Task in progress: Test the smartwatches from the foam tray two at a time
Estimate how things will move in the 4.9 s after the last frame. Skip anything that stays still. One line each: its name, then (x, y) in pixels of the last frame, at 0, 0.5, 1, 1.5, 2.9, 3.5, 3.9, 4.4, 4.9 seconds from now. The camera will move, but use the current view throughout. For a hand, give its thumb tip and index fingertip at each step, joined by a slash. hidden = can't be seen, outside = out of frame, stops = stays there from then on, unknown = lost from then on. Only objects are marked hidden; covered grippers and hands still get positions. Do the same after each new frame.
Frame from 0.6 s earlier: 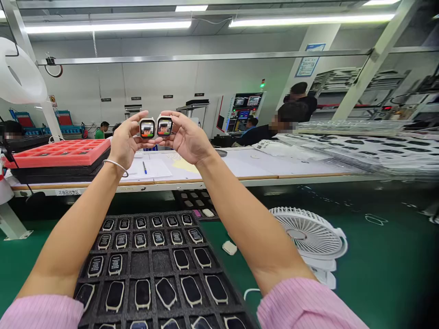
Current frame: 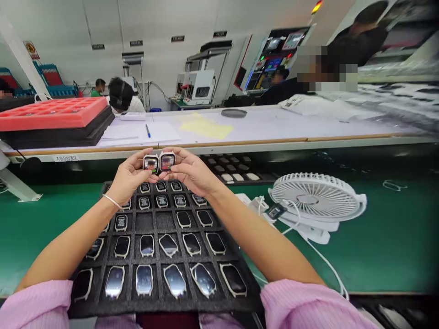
silver square smartwatch: (151, 164) (149, 195) (150, 195) (150, 196) (150, 196) (148, 194) (147, 194) (147, 195) (151, 197)
silver square smartwatch: (167, 162) (162, 194) (163, 195) stops
left hand: (156, 173)/(153, 150) (157, 204)/(151, 186) (156, 205)/(151, 190) (156, 205)/(150, 190) (152, 203)/(149, 188) (152, 201)/(149, 188) (151, 201)/(146, 185) (153, 204)/(148, 189) (152, 202)/(150, 192)
right hand: (170, 171)/(164, 153) (163, 202)/(159, 186) (164, 205)/(160, 189) (162, 204)/(159, 190) (165, 204)/(160, 190) (164, 205)/(160, 188) (164, 204)/(160, 188) (162, 205)/(159, 189) (162, 204)/(160, 192)

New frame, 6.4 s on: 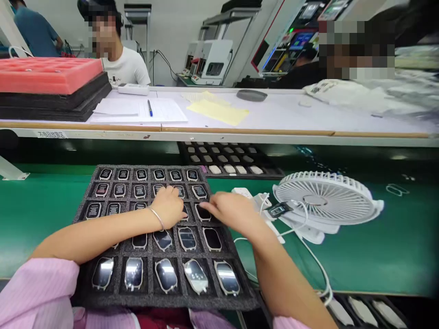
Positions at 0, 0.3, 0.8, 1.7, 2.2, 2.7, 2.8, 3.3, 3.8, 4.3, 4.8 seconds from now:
silver square smartwatch: (184, 213) (187, 215) (134, 168) (134, 187) stops
silver square smartwatch: (203, 212) (200, 210) (155, 192) (153, 187) (152, 190) stops
left hand: (187, 216)/(177, 209) (188, 219)/(186, 212) (150, 171)/(140, 170) (143, 192)/(139, 181) (142, 197)/(141, 185) (140, 195)/(140, 184) (140, 194)/(139, 184) (140, 194)/(139, 183) stops
right hand: (202, 203)/(214, 212) (201, 212)/(206, 213) (153, 188)/(148, 184) (156, 189)/(149, 180) (156, 194)/(149, 182) stops

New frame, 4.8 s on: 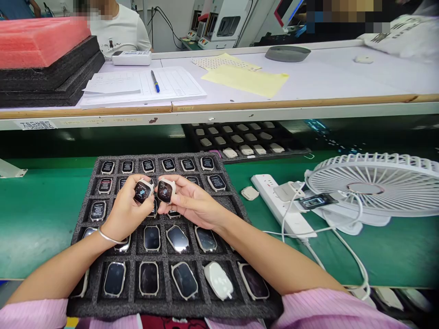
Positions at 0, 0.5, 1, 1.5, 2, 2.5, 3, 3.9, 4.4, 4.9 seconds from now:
silver square smartwatch: (143, 191) (146, 185) (152, 187) (152, 190) (151, 190) (154, 193) (155, 192) (153, 190) (193, 302) (147, 206)
silver square smartwatch: (165, 191) (166, 185) (171, 184) (172, 187) (171, 188) (174, 188) (174, 188) (172, 187) (169, 183) (173, 184)
left hand: (152, 196)/(149, 182) (154, 184)/(149, 175) (154, 188)/(151, 175) (154, 193)/(151, 180) (157, 192)/(151, 181) (152, 182)/(154, 182) (157, 192)/(155, 182) (158, 192)/(153, 181) outside/(218, 257) (161, 224)/(154, 177)
right hand: (170, 198)/(161, 181) (168, 183)/(160, 173) (170, 189)/(166, 173) (168, 189)/(166, 178) (168, 194)/(165, 179) (172, 179)/(168, 180) (169, 190)/(168, 179) (168, 191)/(166, 178) (167, 195)/(165, 170) unknown

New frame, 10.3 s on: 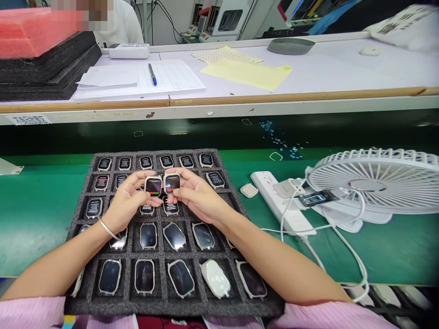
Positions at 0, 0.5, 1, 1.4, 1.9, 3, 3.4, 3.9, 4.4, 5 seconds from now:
silver square smartwatch: (154, 186) (152, 187) (150, 183) (150, 184) (148, 184) (131, 10) outside hidden hidden (145, 175)
silver square smartwatch: (172, 184) (170, 185) (170, 182) (170, 183) (169, 183) (183, 1) outside hidden hidden (168, 174)
left hand: (154, 196)/(153, 175) (152, 195)/(151, 175) (156, 196)/(150, 170) (156, 198)/(150, 171) (157, 196)/(149, 170) (154, 29)/outside outside unknown
right hand: (172, 194)/(166, 174) (172, 196)/(164, 174) (170, 194)/(165, 170) (170, 195)/(164, 171) (169, 196)/(164, 171) outside unknown

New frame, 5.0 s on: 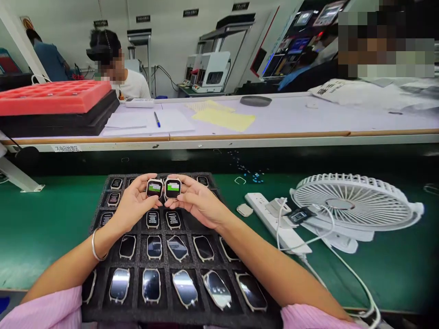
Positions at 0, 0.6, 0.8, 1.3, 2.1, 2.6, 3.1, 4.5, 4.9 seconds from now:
silver square smartwatch: (155, 188) (158, 196) (158, 197) (158, 196) (159, 198) (160, 201) (176, 195) (197, 227) (197, 227)
silver square smartwatch: (173, 188) (174, 195) (175, 196) (174, 197) (174, 197) (176, 199) (195, 194) (222, 230) (222, 230)
left hand: (162, 198)/(156, 177) (163, 199)/(158, 187) (163, 198)/(159, 188) (162, 201)/(158, 186) (162, 201)/(160, 186) (161, 198)/(161, 192) (184, 208)/(177, 187) (103, 243)/(96, 239) (104, 248)/(102, 238)
right hand: (176, 198)/(169, 179) (173, 201)/(169, 186) (173, 196)/(169, 187) (173, 202)/(169, 189) (174, 202)/(170, 189) (172, 199)/(170, 192) (198, 205)/(189, 182) (115, 251)/(125, 235) (119, 255)/(128, 238)

